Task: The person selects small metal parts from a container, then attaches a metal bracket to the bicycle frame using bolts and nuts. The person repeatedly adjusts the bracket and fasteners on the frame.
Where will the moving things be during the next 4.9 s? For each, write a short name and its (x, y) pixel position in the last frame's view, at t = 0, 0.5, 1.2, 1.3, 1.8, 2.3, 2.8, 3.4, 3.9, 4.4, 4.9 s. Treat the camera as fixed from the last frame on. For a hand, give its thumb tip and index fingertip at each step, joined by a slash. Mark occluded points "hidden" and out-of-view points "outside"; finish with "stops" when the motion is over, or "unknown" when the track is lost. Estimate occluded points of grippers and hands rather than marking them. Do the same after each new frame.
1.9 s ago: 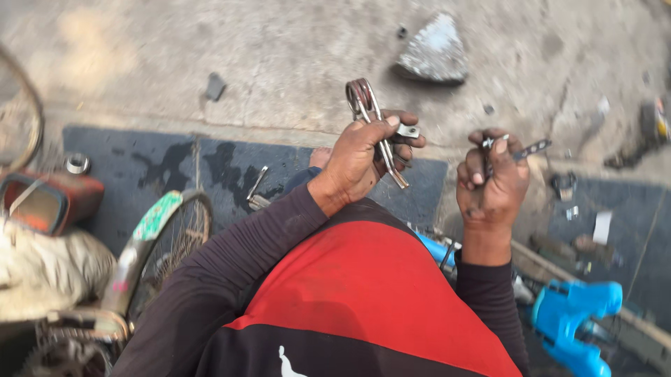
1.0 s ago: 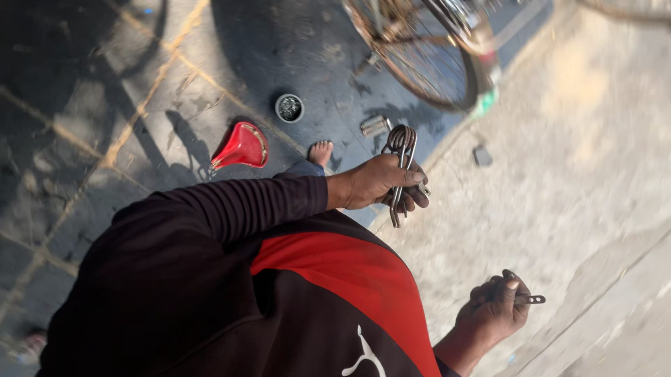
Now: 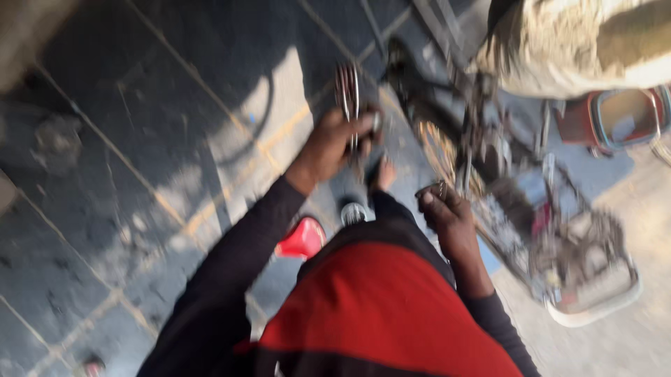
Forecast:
coiled metal saddle spring: (349, 103) (335, 68) (315, 50) (321, 38) (369, 13) (376, 18) (393, 5) (399, 6) outside (399, 6) (403, 11)
flat dark metal strip with holes: (430, 191) (379, 55) hidden hidden hidden (416, 59) (413, 65) hidden hidden hidden hidden
small silver clamp plate: (375, 123) (342, 110) (340, 76) (339, 71) (338, 48) hidden hidden hidden hidden hidden hidden
left hand: (369, 117)/(378, 112) (341, 95)/(349, 103) (344, 43)/(333, 57) (348, 26)/(344, 44) (351, 17)/(357, 27) (345, 11)/(356, 14) outside (388, 2)/outside (389, 0)/outside (385, 0)/outside (391, 8)/(405, 1)
right hand: (427, 193)/(420, 196) (363, 61)/(353, 65) (411, 54)/(418, 55) (368, 61)/(375, 56) (349, 42)/(357, 33) (398, 43)/(395, 51) (406, 45)/(404, 48) (422, 100)/(437, 108) (432, 81)/(446, 79) stops

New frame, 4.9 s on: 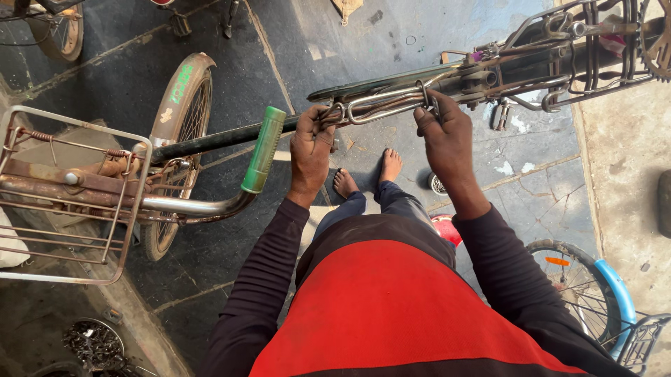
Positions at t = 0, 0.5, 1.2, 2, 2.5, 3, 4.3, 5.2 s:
flat dark metal strip with holes: hidden hidden (392, 144) (392, 113) hidden hidden hidden (383, 153)
small silver clamp plate: hidden hidden hidden hidden (360, 103) (355, 112) stops
left hand: (333, 124)/(330, 108) (330, 126)/(324, 105) (335, 127)/(328, 104) (335, 121)/(324, 104) (342, 120)/(327, 113) (339, 121)/(324, 115) (337, 121)/(321, 117) (316, 135)/(319, 111)
right hand: (418, 110)/(423, 92) (397, 129)/(410, 96) (368, 155)/(364, 149) (372, 115)/(374, 118) (359, 109)/(376, 115) (368, 142)/(366, 132) (351, 121)/(353, 116) (354, 162)/(352, 153)

